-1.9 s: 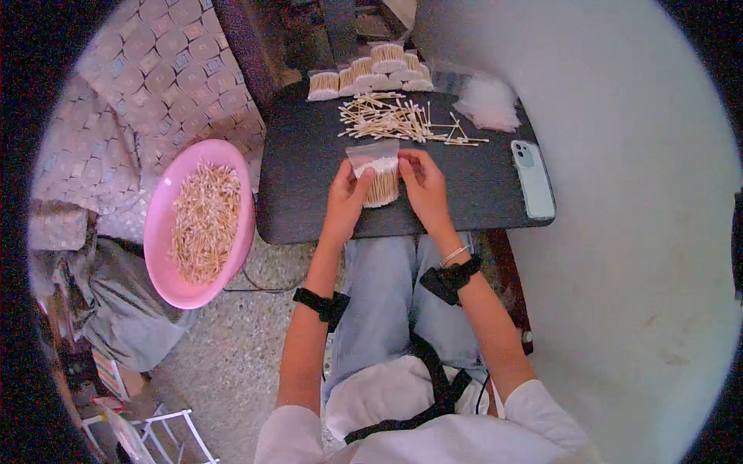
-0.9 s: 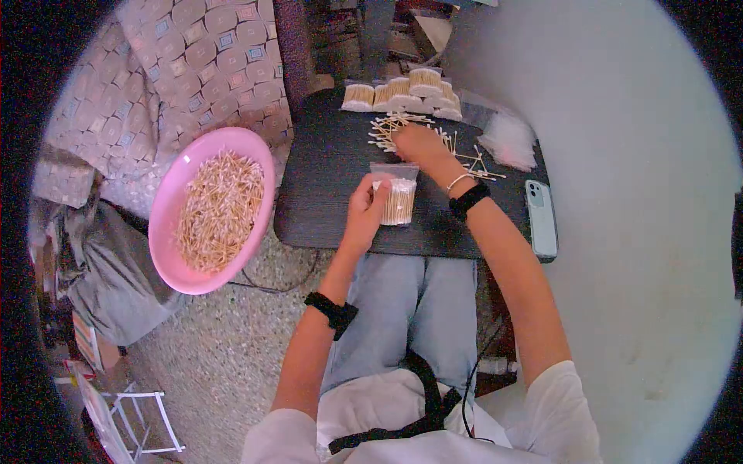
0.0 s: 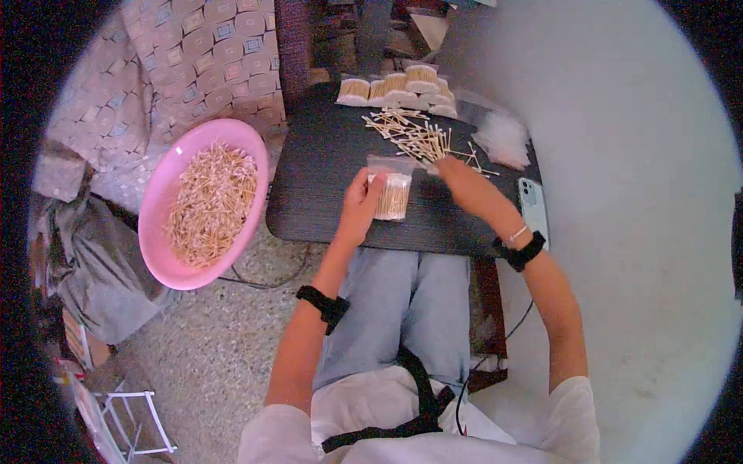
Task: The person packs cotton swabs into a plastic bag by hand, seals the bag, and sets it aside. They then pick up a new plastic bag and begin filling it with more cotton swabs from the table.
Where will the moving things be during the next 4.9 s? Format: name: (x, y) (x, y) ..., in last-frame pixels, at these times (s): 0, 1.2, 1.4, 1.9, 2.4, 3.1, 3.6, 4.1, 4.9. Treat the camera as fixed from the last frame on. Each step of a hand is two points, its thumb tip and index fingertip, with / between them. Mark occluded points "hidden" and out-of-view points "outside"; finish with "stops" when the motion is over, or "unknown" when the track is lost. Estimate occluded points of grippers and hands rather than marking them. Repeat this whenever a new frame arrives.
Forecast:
clear plastic bag of cotton swabs: (390, 190) (394, 193) (395, 193) (395, 195) (393, 196) (395, 201) (403, 196) stops
small bunch of cotton swabs: (432, 168) (442, 196) (434, 199) stops
single cotton swab: hidden hidden (466, 172) (428, 168) (398, 171) (385, 169) (400, 168) (388, 174) (390, 163)
left hand: (381, 176)/(387, 174) (386, 178)/(392, 176) (385, 178)/(391, 176) (383, 178)/(390, 175) (382, 179)/(387, 173) (385, 194)/(391, 169) (403, 200)/(404, 173) (403, 198)/(404, 181) (389, 182)/(398, 174)
right hand: (448, 176)/(437, 165) (455, 193)/(456, 188) (468, 182)/(466, 179) (442, 171)/(440, 168) (408, 166)/(410, 159) (387, 174)/(392, 171) (405, 171)/(408, 167) (391, 178)/(397, 171) (386, 166)/(399, 163)

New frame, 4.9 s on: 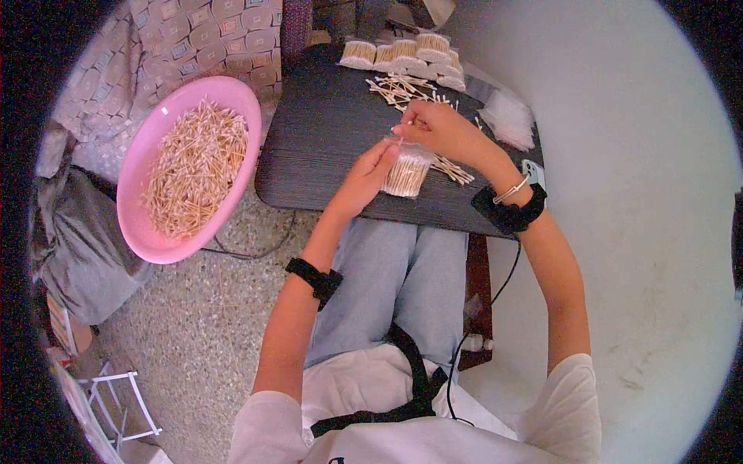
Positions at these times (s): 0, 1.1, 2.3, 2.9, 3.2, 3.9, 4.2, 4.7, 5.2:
right hand: (396, 131)/(409, 130) (410, 121)/(410, 121) (391, 122)/(400, 118) (383, 122)/(400, 114) (384, 120)/(398, 115) (386, 129)/(405, 118) (386, 132)/(399, 122) (393, 138)/(395, 134) (396, 133)/(398, 127)

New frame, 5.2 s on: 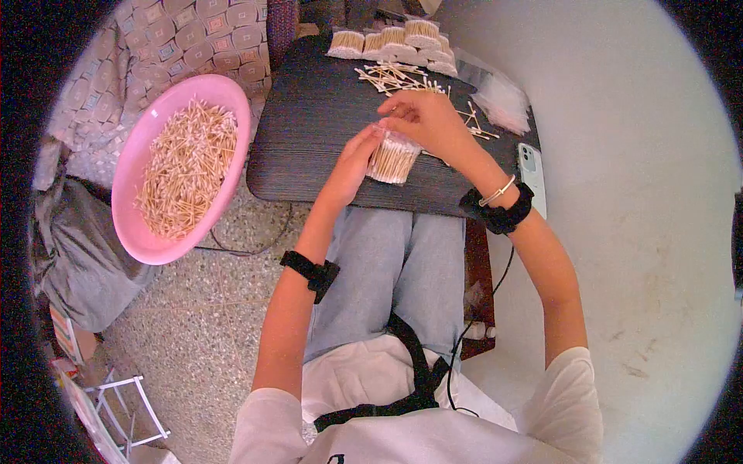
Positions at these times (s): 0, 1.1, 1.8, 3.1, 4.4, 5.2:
clear plastic bag of cotton swabs: (392, 158) (390, 160) (393, 159) (413, 155) (397, 141) (403, 157)
left hand: (378, 128)/(389, 122) (376, 139)/(392, 125) (382, 152)/(396, 126) (396, 143)/(402, 139) (398, 145)/(390, 128) (409, 157)/(402, 143)
right hand: (385, 119)/(387, 113) (382, 143)/(381, 137) (393, 153)/(395, 124) (408, 166)/(413, 142) (410, 161)/(412, 143) (423, 155)/(427, 137)

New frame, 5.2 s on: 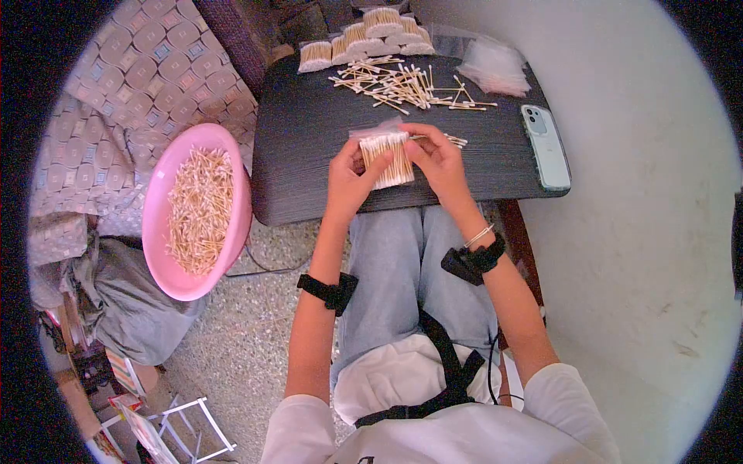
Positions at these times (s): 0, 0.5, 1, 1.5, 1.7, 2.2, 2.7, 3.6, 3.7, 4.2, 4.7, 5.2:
clear plastic bag of cotton swabs: (384, 155) (383, 161) (378, 158) (387, 162) (389, 172) (388, 174) (385, 176) (393, 181) (395, 179) (396, 153) stops
right hand: (403, 148)/(404, 128) (404, 148)/(407, 144) (390, 163)/(396, 141) (399, 152)/(399, 142) (401, 149)/(400, 146) (398, 152)/(400, 150) (395, 161)/(400, 159) (404, 148)/(400, 149) (405, 146)/(402, 147) (392, 160)/(395, 133) (396, 157)/(400, 139) (402, 146)/(397, 145)

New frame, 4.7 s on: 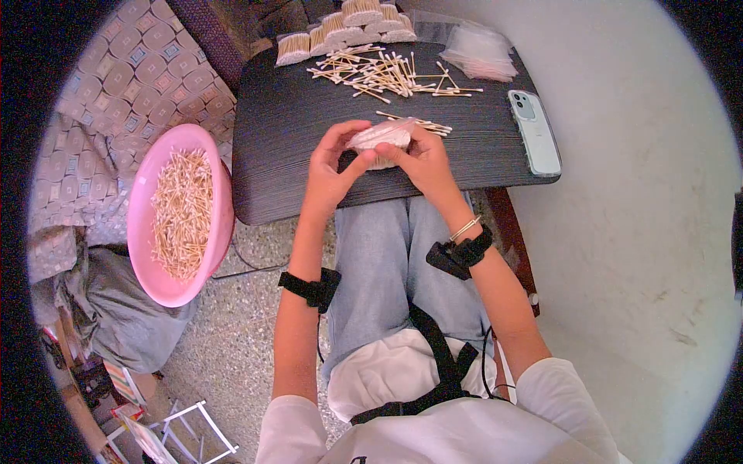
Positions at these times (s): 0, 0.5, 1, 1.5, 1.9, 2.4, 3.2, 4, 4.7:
clear plastic bag of cotton swabs: (381, 144) (379, 143) (375, 146) (369, 144) (367, 141) (368, 142) (375, 146) (378, 158) (372, 156)
left hand: (374, 153)/(366, 125) (369, 150)/(365, 138) (373, 152)/(366, 137) (371, 145)/(359, 127) (364, 136)/(356, 124) (355, 132)/(354, 126) (360, 135)/(356, 124) (362, 137)/(357, 138) (357, 136)/(356, 134)
right hand: (377, 147)/(381, 129) (383, 135)/(378, 135) (380, 132)/(374, 134) (374, 141)/(370, 128) (372, 138)/(369, 124) (369, 140)/(368, 127) (381, 129)/(376, 118) (387, 127)/(379, 131) (381, 126)/(373, 124)

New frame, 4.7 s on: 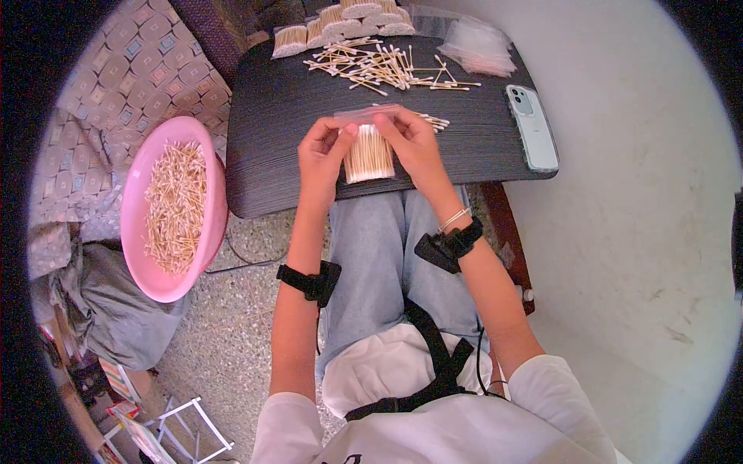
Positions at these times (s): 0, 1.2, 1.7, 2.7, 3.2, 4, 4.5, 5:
clear plastic bag of cotton swabs: (368, 148) (361, 130) (364, 134) (373, 154) (370, 157) (370, 162) (361, 164) (360, 165)
small bunch of cotton swabs: (432, 122) (409, 120) stops
single cotton swab: hidden hidden hidden (405, 119) (377, 116) (373, 117) (352, 120) (346, 123)
left hand: (353, 127)/(352, 126) (358, 122)/(352, 107) (363, 130)/(359, 110) (368, 133)/(373, 124) (352, 125)/(365, 126) (354, 129)/(373, 128) (339, 118)/(361, 118) (337, 119)/(360, 122)
right hand: (378, 118)/(370, 116) (425, 126)/(425, 114) (432, 114)/(434, 107) (426, 115)/(426, 116) (390, 106)/(392, 107) (379, 109)/(384, 120) (354, 110)/(364, 120) (341, 116)/(365, 119)

